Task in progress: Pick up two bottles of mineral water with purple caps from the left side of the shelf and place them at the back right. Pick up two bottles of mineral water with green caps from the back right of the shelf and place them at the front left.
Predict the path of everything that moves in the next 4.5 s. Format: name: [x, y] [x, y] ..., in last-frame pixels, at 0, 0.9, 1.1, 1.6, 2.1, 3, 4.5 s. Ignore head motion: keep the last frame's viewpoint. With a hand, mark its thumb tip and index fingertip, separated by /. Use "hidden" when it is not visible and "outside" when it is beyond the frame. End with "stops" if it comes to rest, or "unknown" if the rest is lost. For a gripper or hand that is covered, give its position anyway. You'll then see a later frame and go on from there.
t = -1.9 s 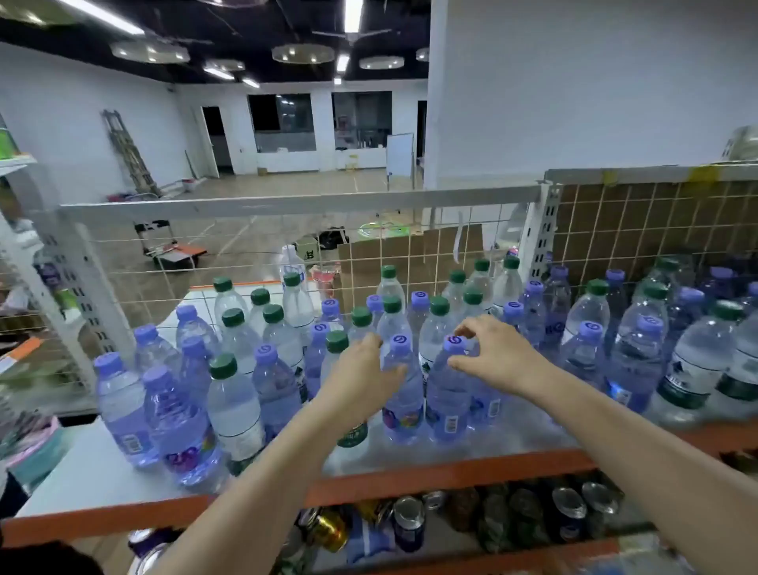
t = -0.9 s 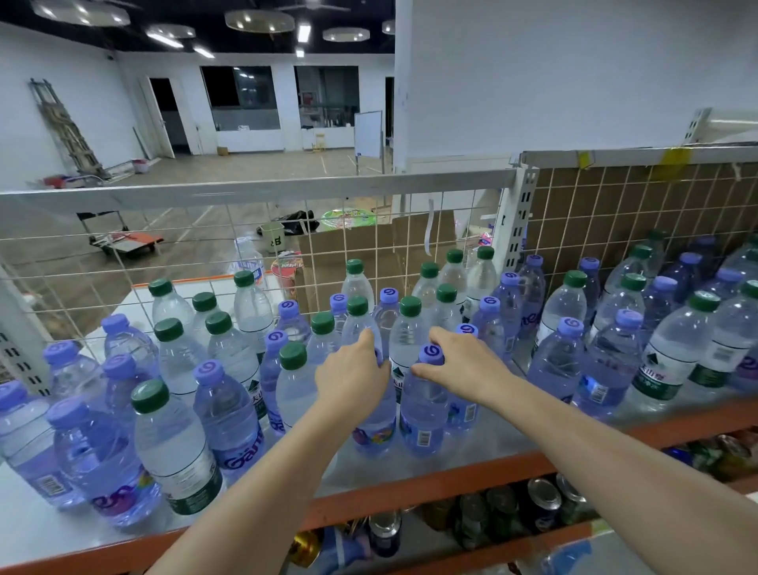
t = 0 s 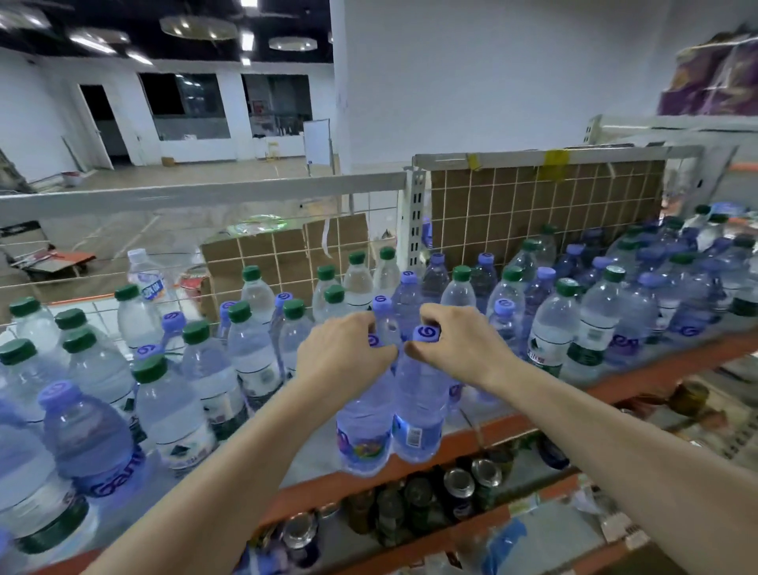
purple-capped water bottle: [365, 415] [655, 386] [673, 365] [715, 328] outside [677, 181] [622, 237]
purple-capped water bottle: [420, 397] [695, 375] [710, 355] [751, 319] outside [729, 211] [711, 235]
left hand: [384, 342]/[366, 342] [660, 327]/[638, 328] [683, 311]/[660, 310] [728, 286]/[704, 283] outside/[750, 234] [673, 138]/[661, 142] [632, 212]/[613, 218]
right hand: [402, 342]/[437, 337] [664, 323]/[706, 323] [689, 305]/[720, 306] [737, 271]/outside outside [715, 172]/[722, 175] [693, 221]/[700, 221]

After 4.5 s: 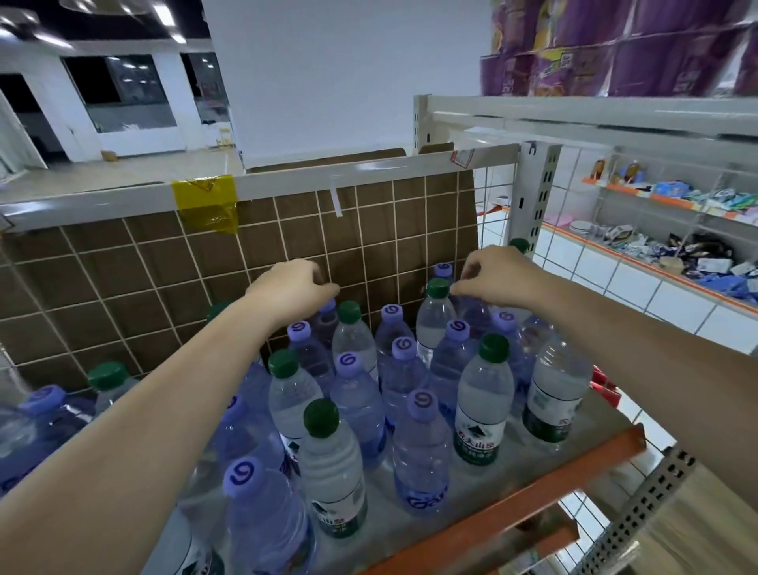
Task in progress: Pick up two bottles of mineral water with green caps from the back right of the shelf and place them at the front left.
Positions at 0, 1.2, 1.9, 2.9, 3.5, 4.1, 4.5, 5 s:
green-capped water bottle: [353, 341] [332, 283] outside hidden hidden outside outside outside
green-capped water bottle: [435, 322] [436, 250] [125, 308] hidden hidden hidden outside outside
left hand: [336, 284]/[318, 292] [336, 205]/[316, 206] outside unknown
right hand: [446, 291]/[461, 288] [401, 178]/[418, 171] [35, 104]/[84, 101] unknown

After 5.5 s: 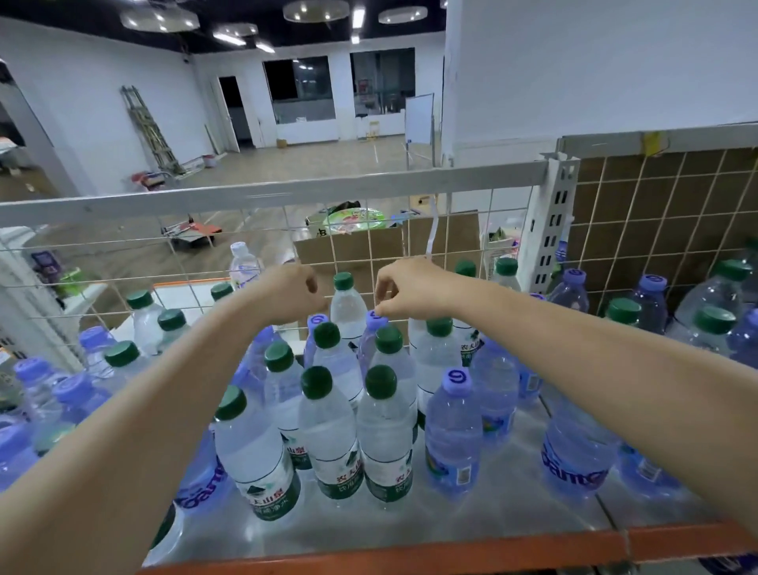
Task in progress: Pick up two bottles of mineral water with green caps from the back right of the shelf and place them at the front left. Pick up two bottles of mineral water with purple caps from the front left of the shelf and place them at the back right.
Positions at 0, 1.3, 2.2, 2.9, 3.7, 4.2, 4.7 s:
purple-capped water bottle: [315, 344] [319, 266] outside outside outside outside outside
purple-capped water bottle: [372, 341] [384, 266] outside outside outside outside outside
left hand: [325, 298]/[312, 296] [327, 211]/[315, 211] [725, 65]/[686, 81] outside outside outside outside
right hand: [373, 307]/[377, 300] [365, 213]/[388, 213] outside outside outside outside outside

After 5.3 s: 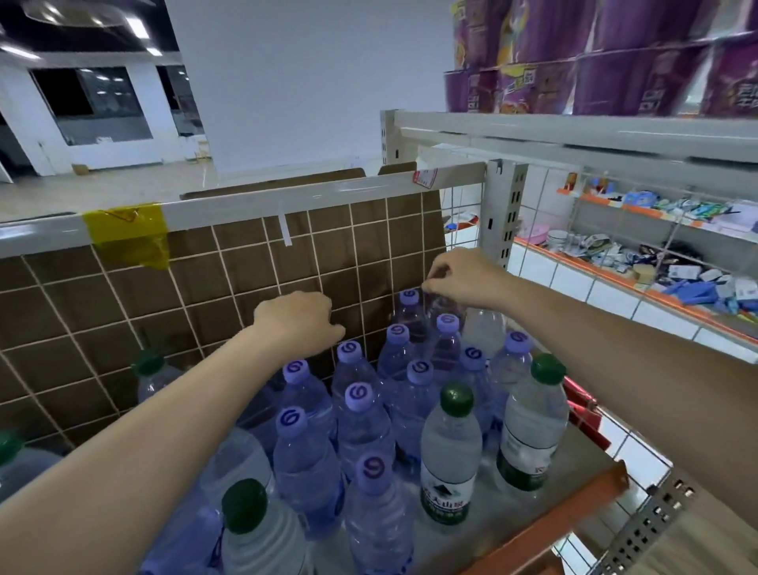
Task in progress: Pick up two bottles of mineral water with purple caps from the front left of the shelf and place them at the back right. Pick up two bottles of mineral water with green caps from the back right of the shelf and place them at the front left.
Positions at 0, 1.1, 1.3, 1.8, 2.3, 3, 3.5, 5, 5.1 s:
green-capped water bottle: [483, 330] [487, 334] [489, 336] [507, 297] [444, 207] hidden hidden hidden hidden
green-capped water bottle: hidden [504, 313] [507, 315] [530, 288] [495, 207] outside hidden hidden hidden
left hand: [345, 324]/[324, 325] [501, 315]/[491, 292] [500, 312]/[489, 297] [520, 246]/[495, 240] [454, 109]/[423, 101] unknown
right hand: [418, 284]/[426, 286] [487, 292]/[498, 281] [486, 295]/[503, 283] [515, 241]/[528, 238] [484, 109]/[504, 112] outside unknown

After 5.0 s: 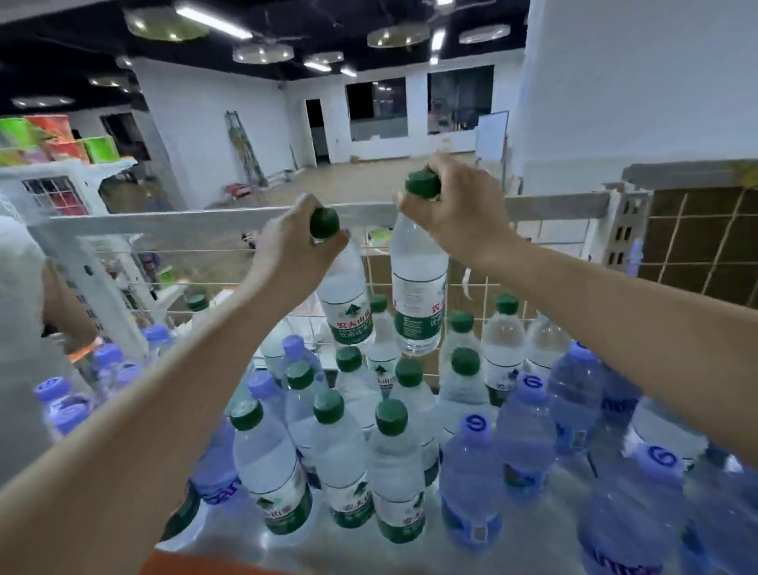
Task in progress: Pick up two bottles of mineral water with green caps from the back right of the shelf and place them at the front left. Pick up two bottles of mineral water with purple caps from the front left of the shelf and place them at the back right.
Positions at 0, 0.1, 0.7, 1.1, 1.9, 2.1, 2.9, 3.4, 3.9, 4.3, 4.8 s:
green-capped water bottle: [342, 282] [327, 299] [320, 346] [320, 350] [296, 354] [296, 354] [296, 354] hidden hidden hidden hidden
green-capped water bottle: [419, 267] [389, 288] [378, 348] [378, 351] hidden hidden [349, 351] hidden hidden hidden hidden
purple-capped water bottle: [268, 397] [268, 397] [268, 397] [268, 397] [256, 411] [260, 411] [242, 285] [414, 237] outside outside outside
purple-capped water bottle: [301, 358] [301, 358] [301, 358] [301, 358] [300, 376] [300, 378] [305, 255] [534, 237] outside outside outside
left hand: [348, 226]/[329, 223] [347, 254]/[326, 250] [355, 330]/[343, 319] [351, 332]/[346, 318] [273, 388]/[257, 386] [282, 391]/[278, 372] [259, 213]/[247, 212] [446, 116]/[425, 129] outside outside outside
right hand: [393, 188]/[425, 190] [380, 231]/[408, 230] [383, 330]/[405, 320] [382, 329]/[407, 320] [287, 358]/[282, 335] [282, 364]/[290, 344] [298, 181]/[317, 174] [532, 92]/[564, 96] outside outside outside

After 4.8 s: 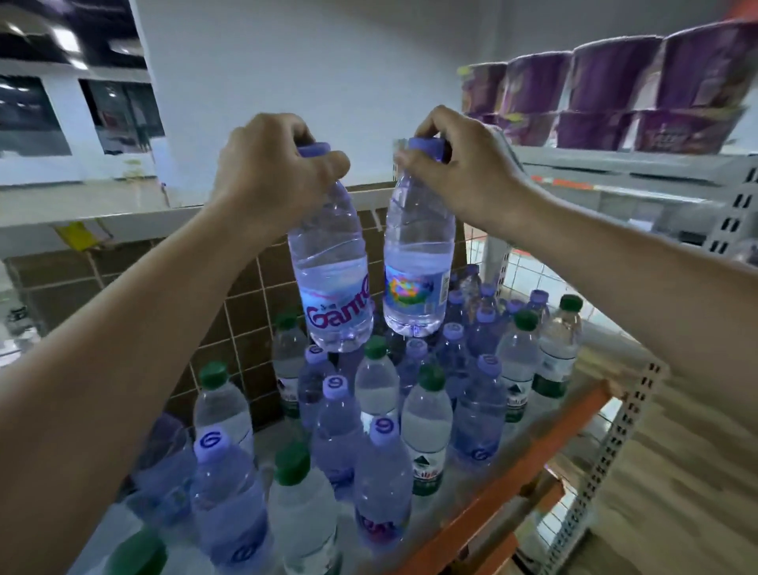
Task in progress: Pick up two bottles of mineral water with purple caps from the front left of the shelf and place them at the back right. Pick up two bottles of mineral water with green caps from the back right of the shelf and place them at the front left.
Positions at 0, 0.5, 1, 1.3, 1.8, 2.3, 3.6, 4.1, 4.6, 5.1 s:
purple-capped water bottle: [329, 255] [403, 229] [408, 287] [406, 310] [400, 319] [400, 318] [406, 308] stops
purple-capped water bottle: [418, 243] [472, 210] [462, 250] [457, 271] [455, 287] [458, 288] [483, 291] stops
green-capped water bottle: [515, 368] [515, 368] [515, 368] [515, 368] [515, 368] [515, 368] [515, 368] [515, 368] [518, 386] [526, 388]
left hand: [337, 150]/[321, 162] [403, 165]/[383, 172] [414, 252]/[398, 252] [409, 286]/[401, 284] [407, 303]/[398, 298] [402, 301]/[395, 286] [422, 298]/[412, 303] [479, 294]/[466, 300] [565, 334]/[533, 329] [564, 336]/[551, 334]
right hand: [397, 145]/[417, 147] [456, 149]/[466, 145] [430, 231]/[433, 224] [419, 264]/[423, 255] [430, 290]/[419, 283] [434, 296]/[419, 291] [432, 294]/[435, 295] [496, 270]/[496, 274] [554, 307]/[561, 304] [554, 311]/[556, 307]

